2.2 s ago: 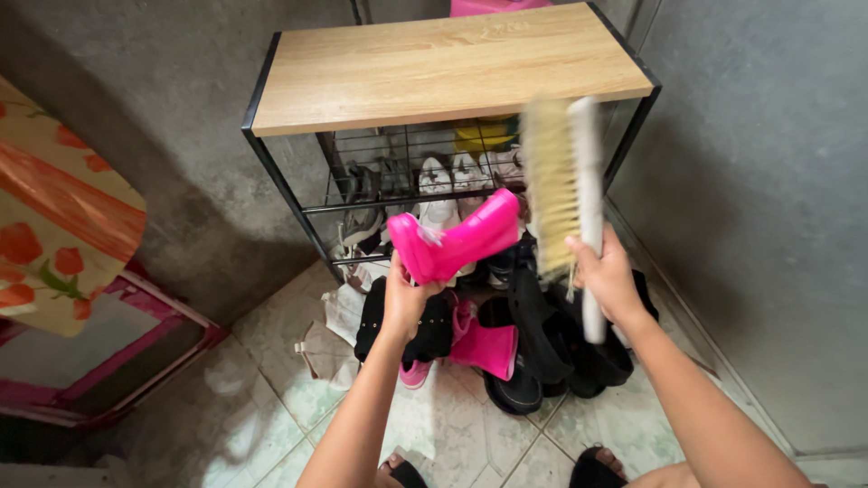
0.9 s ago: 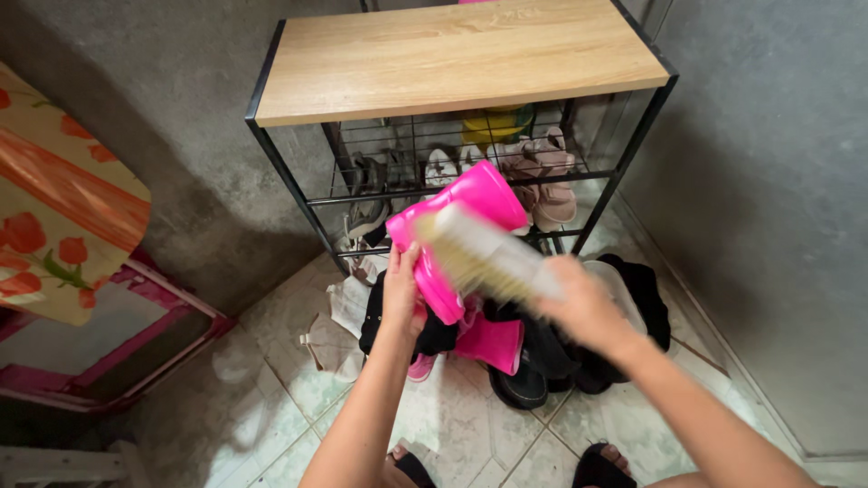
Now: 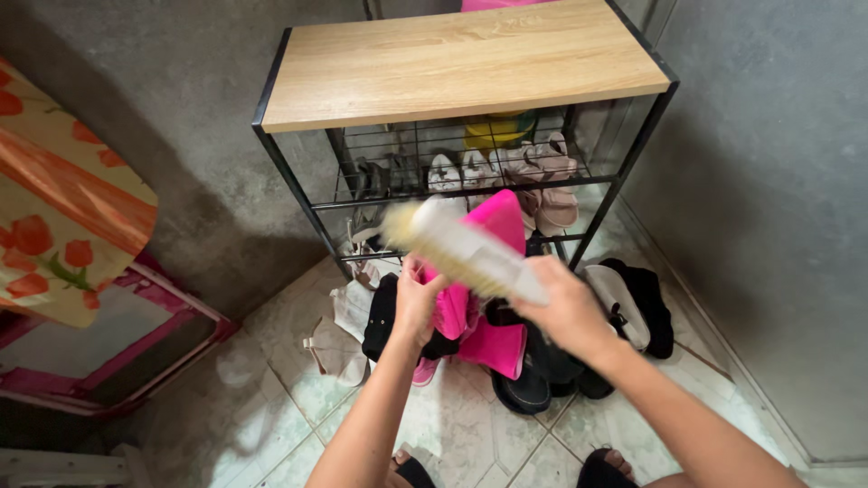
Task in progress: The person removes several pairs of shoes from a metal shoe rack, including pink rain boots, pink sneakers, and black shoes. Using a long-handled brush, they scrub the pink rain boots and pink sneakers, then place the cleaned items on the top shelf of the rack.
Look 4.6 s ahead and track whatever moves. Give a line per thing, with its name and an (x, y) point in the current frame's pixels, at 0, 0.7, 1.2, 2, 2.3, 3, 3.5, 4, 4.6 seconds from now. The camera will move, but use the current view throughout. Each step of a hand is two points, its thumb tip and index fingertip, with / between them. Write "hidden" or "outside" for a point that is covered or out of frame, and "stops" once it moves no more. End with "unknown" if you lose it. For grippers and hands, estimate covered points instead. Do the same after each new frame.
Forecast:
pink rain boot: (468, 244) (444, 263) (473, 245) (430, 226) (415, 223) (436, 215) (389, 232) (427, 224) (428, 221)
white long-handled brush: (477, 258) (510, 251) (495, 260) (506, 272) (524, 248) (499, 249) (552, 270) (461, 302) (483, 290)
left hand: (449, 275)/(434, 248) (449, 287)/(437, 245) (448, 289)/(439, 256) (422, 257)/(410, 245) (400, 248)/(388, 241) (406, 249)/(406, 243) (347, 262)/(383, 246) (400, 253)/(444, 256) (420, 260)/(448, 254)
right hand: (521, 301)/(529, 269) (550, 294)/(553, 264) (547, 300)/(549, 274) (546, 311)/(549, 275) (558, 290)/(564, 257) (540, 291)/(543, 256) (597, 301)/(588, 268) (522, 318)/(515, 284) (534, 308)/(530, 277)

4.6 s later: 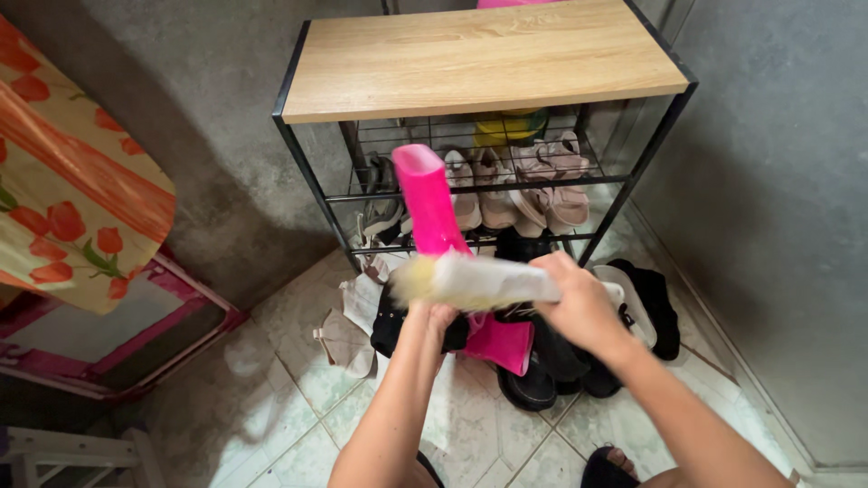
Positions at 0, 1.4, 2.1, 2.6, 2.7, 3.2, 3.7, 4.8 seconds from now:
pink rain boot: (433, 214) (446, 236) (461, 237) (493, 280) (484, 273) (505, 279) (493, 260) (485, 239)
white long-handled brush: (488, 282) (567, 246) (567, 234) (633, 195) (571, 234) (605, 206) (576, 212) (572, 220)
left hand: (424, 253)/(452, 247) (445, 262)/(476, 260) (445, 244)/(490, 258) (474, 272)/(508, 300) (472, 272)/(504, 296) (487, 273)/(515, 302) (479, 260)/(512, 277) (481, 309)/(484, 256)
right hand: (538, 300)/(534, 269) (598, 266)/(597, 241) (593, 265)/(598, 239) (645, 230)/(664, 214) (609, 254)/(618, 233) (632, 237)/(641, 219) (598, 249)/(609, 233) (602, 251)/(611, 229)

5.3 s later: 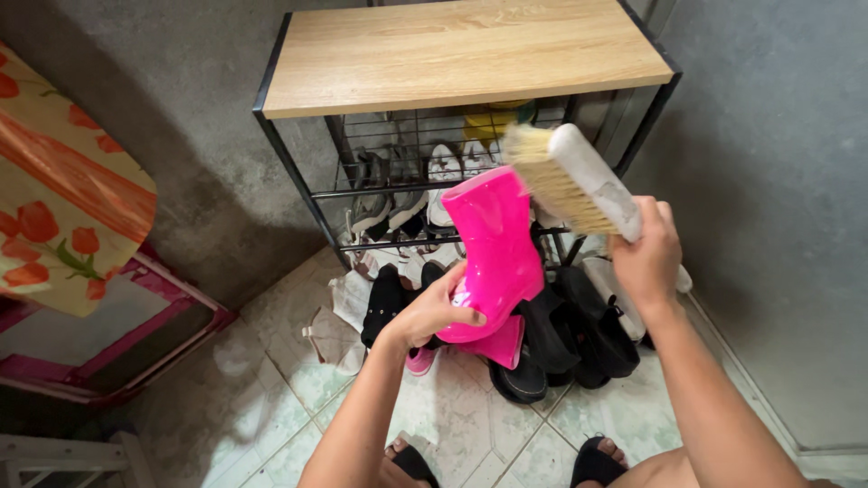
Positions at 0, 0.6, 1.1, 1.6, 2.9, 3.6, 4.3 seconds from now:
pink rain boot: (494, 253) (465, 224) (454, 221) (455, 223) (411, 243) (397, 247) (418, 234)
white long-handled brush: (583, 187) (564, 204) (572, 217) (573, 212) (509, 241) (541, 264) (495, 246)
left hand: (479, 322)/(489, 263) (471, 292)/(471, 244) (458, 276)/(463, 238) (461, 283)/(461, 243) (441, 269)/(436, 248) (399, 264)/(396, 243) (412, 241)/(427, 242)
right hand: (606, 223)/(618, 204) (603, 241)/(606, 216) (612, 233)/(613, 216) (613, 237)/(617, 218) (560, 271)/(561, 238) (593, 279)/(585, 250) (548, 273)/(544, 243)

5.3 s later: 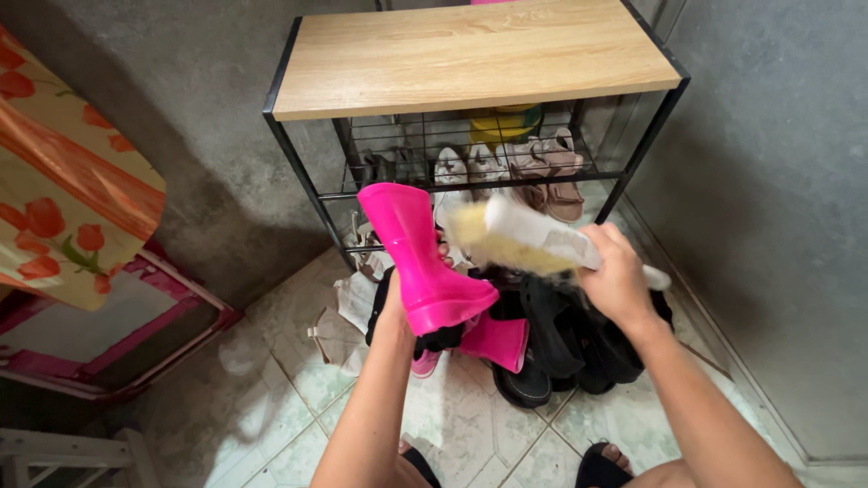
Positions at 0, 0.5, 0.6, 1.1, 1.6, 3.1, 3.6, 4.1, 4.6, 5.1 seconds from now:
pink rain boot: (420, 264) (416, 262) (405, 259) (431, 266) (575, 120) outside outside outside outside outside
white long-handled brush: (534, 239) (524, 228) (550, 231) (548, 248) (635, 183) (728, 106) (710, 125) (695, 153) (684, 151) (654, 182)
left hand: (425, 245)/(437, 237) (416, 237)/(433, 232) (404, 230)/(427, 224) (422, 223)/(457, 224) (445, 143)/(474, 140) (637, 82)/(586, 33) (648, 37)/outside (653, 13)/outside (644, 34)/(602, 1) (610, 133)/(621, 92)
right hand: (574, 259)/(568, 231) (556, 272)/(554, 238) (550, 276)/(543, 253) (549, 292)/(522, 294) (610, 237)/(599, 221) (654, 145)/(664, 126) (655, 166)/(659, 153) (645, 189)/(647, 182) (638, 189)/(643, 176) (613, 223)/(626, 203)

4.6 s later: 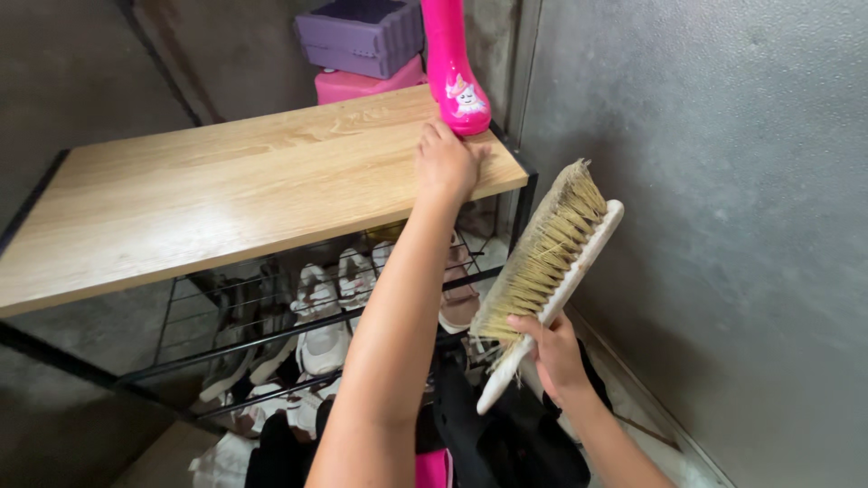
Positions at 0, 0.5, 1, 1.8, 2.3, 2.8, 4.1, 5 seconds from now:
pink rain boot: (433, 469) (433, 469) (430, 476) (431, 458) (455, 425) (388, 388) (374, 433) (359, 417)
white long-handled brush: (553, 271) (532, 307) (502, 367) (472, 391) (516, 403) (463, 378) (353, 458) (396, 430)
left hand: (486, 148)/(436, 119) (463, 273)/(460, 230) (417, 451)/(409, 442) (425, 456)/(426, 461) outside/(483, 468) (347, 444)/(339, 408) (314, 467)/(315, 423) (249, 441)/(282, 414)
right hand: (516, 322)/(519, 301) (500, 364)/(510, 333) (491, 412)/(499, 378) (484, 439)/(478, 407) (524, 441)/(510, 425) (476, 443)/(475, 397) (413, 479)/(406, 449) (455, 448)/(441, 411)

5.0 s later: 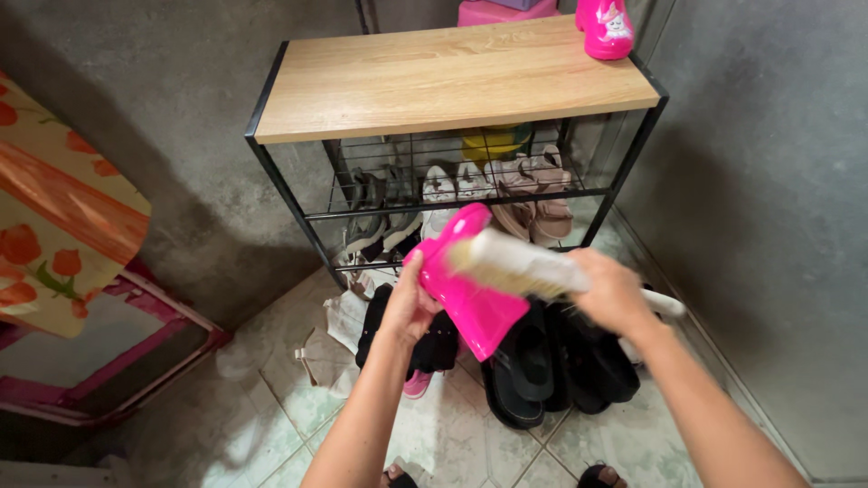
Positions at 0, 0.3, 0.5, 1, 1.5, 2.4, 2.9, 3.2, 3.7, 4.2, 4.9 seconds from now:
pink rain boot: (468, 285) (461, 266) (451, 263) (461, 237) (458, 240) (446, 244) (467, 248) (463, 257) (458, 267) (451, 268) (448, 257)
white long-handled brush: (526, 267) (541, 242) (500, 276) (489, 275) (484, 274) (591, 241) (478, 271) (570, 237) (551, 252) (533, 262) (497, 253)
left hand: (416, 257)/(433, 251) (409, 252)/(423, 244) (412, 254)/(425, 249) (409, 260)/(424, 254) (409, 264)/(428, 261) (432, 291)/(424, 262) (433, 266)/(438, 256) (442, 279)/(431, 256) (439, 286)/(422, 258) (438, 266)/(431, 250) (437, 267)/(430, 244)
right hand: (570, 286)/(563, 259) (574, 283)/(574, 252) (543, 300)/(541, 271) (540, 296)/(537, 274) (535, 294)/(533, 274) (615, 274)/(625, 249) (528, 298)/(526, 270) (594, 274)/(601, 243) (590, 283)/(590, 253) (571, 288)/(572, 260) (541, 299)/(544, 259)

